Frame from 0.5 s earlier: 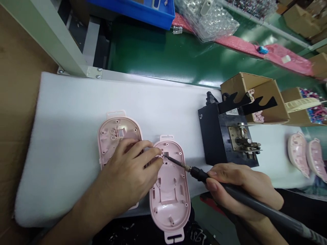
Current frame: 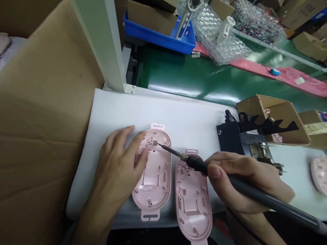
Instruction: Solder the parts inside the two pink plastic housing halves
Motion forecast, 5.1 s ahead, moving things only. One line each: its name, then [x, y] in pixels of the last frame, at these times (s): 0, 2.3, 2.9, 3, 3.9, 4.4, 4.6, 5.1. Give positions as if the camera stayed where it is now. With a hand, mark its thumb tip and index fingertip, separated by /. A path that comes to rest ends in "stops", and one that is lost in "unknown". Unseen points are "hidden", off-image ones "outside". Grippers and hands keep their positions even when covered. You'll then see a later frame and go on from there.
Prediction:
black soldering iron: [240, 185] [186, 162] [178, 159] [180, 159] [184, 159] [183, 159] [198, 167] outside
left hand: [143, 148]/[144, 133] [148, 148]/[151, 146] [148, 148]/[151, 147] [148, 148]/[151, 147] [147, 148]/[151, 146] [148, 148]/[151, 147] [148, 148]/[152, 145] [182, 174]/[188, 167]
right hand: [207, 163]/[215, 169] [190, 157]/[194, 165] [189, 155]/[194, 164] [188, 155]/[196, 165] [189, 156]/[196, 164] [189, 155]/[194, 164] [194, 155]/[204, 166] [254, 188]/[271, 203]

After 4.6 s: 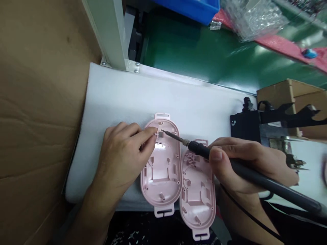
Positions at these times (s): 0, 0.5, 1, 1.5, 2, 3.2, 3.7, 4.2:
pink plastic housing half: [161, 163] [161, 163] [161, 163] [161, 163] [161, 163] [161, 163] [166, 154] [173, 167]
left hand: [152, 135]/[156, 133] [189, 166]/[198, 159] [197, 155]/[197, 154] [197, 155]/[197, 153] [197, 155]/[197, 153] [198, 155]/[197, 154] [179, 177]/[177, 153] [189, 194]/[192, 167]
right hand: [208, 147]/[220, 159] [273, 186]/[295, 205] [263, 187]/[281, 199] [252, 188]/[272, 195] [253, 185]/[271, 196] unknown

